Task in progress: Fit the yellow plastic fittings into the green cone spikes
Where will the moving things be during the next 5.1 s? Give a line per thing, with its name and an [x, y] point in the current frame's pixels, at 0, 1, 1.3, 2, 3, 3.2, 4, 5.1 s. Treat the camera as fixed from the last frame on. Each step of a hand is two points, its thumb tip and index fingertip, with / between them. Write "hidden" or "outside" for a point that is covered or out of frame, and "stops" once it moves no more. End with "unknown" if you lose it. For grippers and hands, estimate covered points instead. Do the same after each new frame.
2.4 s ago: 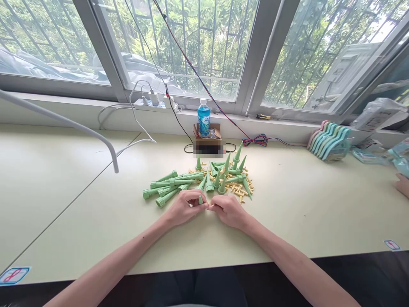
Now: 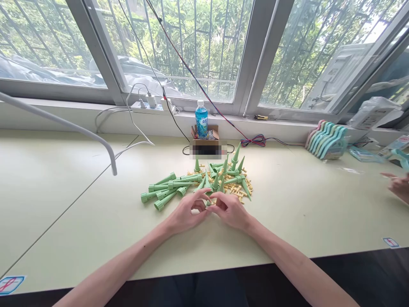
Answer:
green cone spike: [208, 202] [217, 209] [213, 211] [255, 156] [243, 154] stops
left hand: [209, 210]/[213, 191] [204, 199]/[207, 198] [205, 201]/[201, 208] [207, 202]/[192, 212] [208, 204]/[195, 216] stops
right hand: [208, 207]/[208, 202] [218, 207]/[223, 212] [215, 210]/[219, 213] [257, 153]/[257, 158] [243, 148]/[247, 154] [243, 150]/[246, 156] [241, 150]/[246, 157] [228, 196]/[231, 199]

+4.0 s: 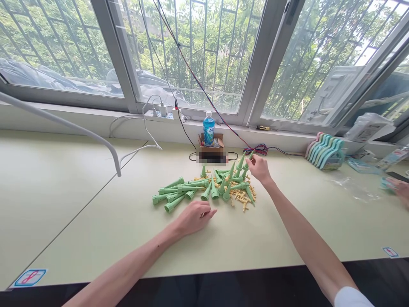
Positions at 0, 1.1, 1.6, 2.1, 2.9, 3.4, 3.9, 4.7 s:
left hand: [215, 209]/[201, 221] [215, 210]/[201, 221] [215, 216]/[201, 222] [213, 219]/[201, 224] [211, 218]/[200, 225] [211, 218]/[200, 224] [210, 218]/[200, 225] [195, 190]/[200, 205]
right hand: [245, 157]/[249, 164] [232, 202]/[234, 204] [220, 200]/[225, 208] [198, 189]/[198, 190] [199, 188]/[199, 188] [199, 189]/[199, 190] [197, 188]/[199, 191] [206, 195]/[203, 199]

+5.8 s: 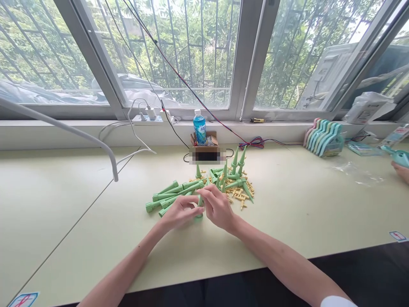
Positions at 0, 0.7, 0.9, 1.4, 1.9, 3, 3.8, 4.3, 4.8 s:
green cone spike: [200, 206] [204, 198] [205, 199] [202, 205] [200, 205] [198, 203] stops
yellow plastic fitting: hidden hidden hidden [236, 202] [208, 202] [206, 199] stops
left hand: [205, 207]/[202, 213] [208, 212]/[203, 214] [208, 207]/[205, 211] [205, 198]/[192, 211] [203, 197]/[189, 209] [201, 197]/[189, 211] [199, 194]/[189, 209] [199, 196]/[190, 209] [200, 196]/[193, 209]
right hand: [205, 196]/[197, 195] [232, 197]/[229, 195] [242, 196]/[244, 201] [237, 201]/[241, 208] [212, 207]/[207, 208] [209, 201]/[209, 204] [208, 200]/[207, 201] [208, 200]/[209, 203] [207, 201]/[206, 198]

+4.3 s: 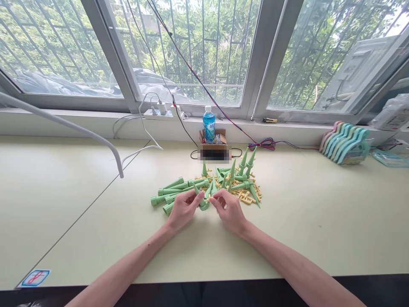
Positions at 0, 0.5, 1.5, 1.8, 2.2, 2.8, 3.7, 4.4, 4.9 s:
left hand: [203, 194]/[193, 206] [205, 194]/[196, 206] [207, 197]/[204, 204] [208, 201]/[207, 204] [208, 204]/[208, 203] [211, 206]/[210, 205] [211, 206]/[211, 206] [208, 199]/[200, 209] [211, 206]/[207, 206]
right hand: [212, 199]/[213, 203] [211, 200]/[210, 197] [210, 201]/[213, 209] [212, 198]/[218, 211] [213, 196]/[219, 212] [214, 196]/[223, 210] [213, 197]/[219, 211] [217, 195]/[218, 207] [218, 194]/[220, 210]

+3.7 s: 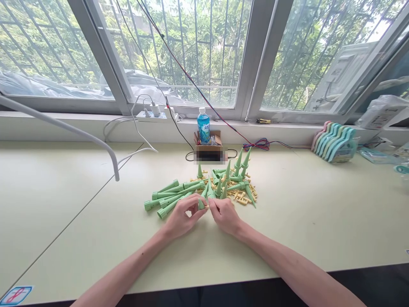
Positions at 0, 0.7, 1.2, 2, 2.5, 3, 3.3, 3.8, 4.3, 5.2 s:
green cone spike: [201, 204] [204, 206] [205, 204] [203, 202] [206, 202] [207, 199] [207, 198] [204, 200] [203, 206] [205, 203]
left hand: [207, 208]/[207, 209] [204, 202]/[196, 212] [207, 209]/[203, 209] [200, 199]/[204, 215] [208, 213]/[211, 212] [210, 212]/[205, 212] [203, 199]/[202, 211] [201, 196]/[203, 219] [202, 199]/[198, 213] [208, 208]/[208, 202]
right hand: [209, 199]/[216, 213] [213, 197]/[214, 209] [214, 196]/[217, 212] [213, 199]/[214, 212] [211, 199]/[219, 209] [214, 195]/[220, 208] [217, 194]/[217, 207] [211, 201]/[211, 210] [210, 201]/[206, 206] [213, 198]/[219, 211]

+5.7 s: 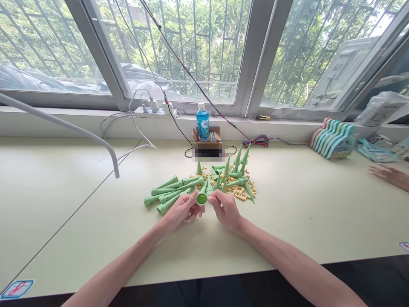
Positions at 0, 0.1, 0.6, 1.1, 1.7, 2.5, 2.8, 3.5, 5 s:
left hand: [198, 191]/[201, 216] [198, 192]/[203, 215] [201, 198]/[204, 213] [208, 207]/[206, 206] [198, 190]/[198, 209] [209, 209]/[204, 211] [207, 202]/[206, 200] [201, 194]/[200, 213] [202, 195]/[200, 211]

